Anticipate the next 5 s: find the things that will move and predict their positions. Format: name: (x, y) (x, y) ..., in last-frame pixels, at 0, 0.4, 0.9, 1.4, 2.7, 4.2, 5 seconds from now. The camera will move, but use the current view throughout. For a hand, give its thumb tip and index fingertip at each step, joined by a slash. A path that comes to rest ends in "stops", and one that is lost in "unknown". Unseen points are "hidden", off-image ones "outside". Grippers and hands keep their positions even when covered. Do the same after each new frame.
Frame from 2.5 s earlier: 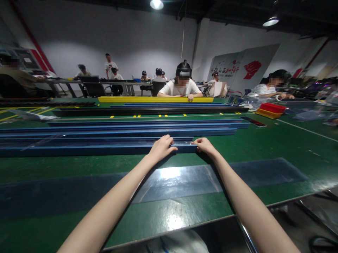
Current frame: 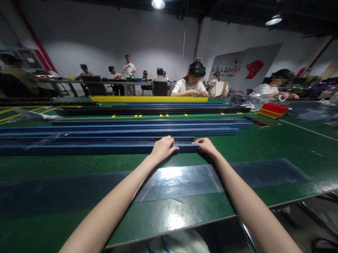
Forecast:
left hand: (178, 148)/(173, 147) (178, 148)/(173, 147) (178, 148)/(173, 147) (178, 148)/(173, 147) (172, 150)/(171, 148) (170, 150)/(163, 147) (170, 150)/(163, 147)
right hand: (192, 144)/(194, 147) (193, 144)/(193, 146) (193, 144)/(193, 146) (193, 143)/(193, 146) (186, 150)/(186, 149) (185, 149)/(186, 149) (185, 150)/(186, 147)

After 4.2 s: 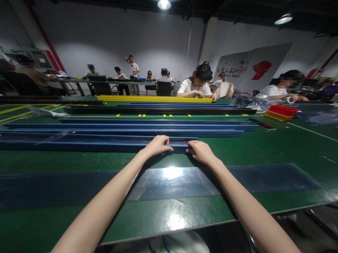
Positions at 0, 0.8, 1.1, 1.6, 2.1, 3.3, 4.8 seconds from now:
right hand: (188, 150)/(189, 150) (188, 150)/(189, 147) (188, 150)/(189, 147) (183, 150)/(186, 147) (181, 148)/(182, 148) (193, 149)/(194, 149) (185, 149)/(187, 148)

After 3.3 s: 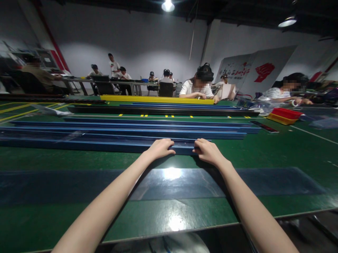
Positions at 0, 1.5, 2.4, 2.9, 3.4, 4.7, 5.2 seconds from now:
long blue channel in clear plastic film: (112, 145) (114, 145) (119, 145) stops
right hand: (195, 150)/(196, 150) (187, 150)/(189, 149) (196, 150)/(198, 150) (197, 150)/(198, 150) (193, 151)/(193, 149) (191, 152)/(190, 148) (192, 152)/(190, 148)

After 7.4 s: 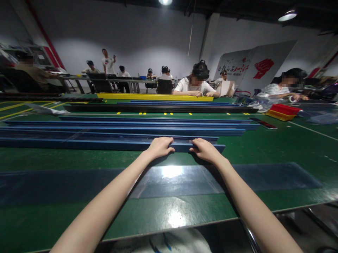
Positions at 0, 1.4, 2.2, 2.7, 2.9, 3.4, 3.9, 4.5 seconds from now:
long blue channel in clear plastic film: (119, 144) (118, 144) (118, 144) (124, 144) (125, 144) (125, 144) (125, 144) (131, 145)
right hand: (191, 149)/(193, 149) (188, 147)/(189, 148) (190, 146)/(192, 148) (198, 146)/(199, 148) (198, 147)/(199, 149) (186, 147)/(191, 147) (184, 146)/(188, 147) (193, 146)/(197, 148)

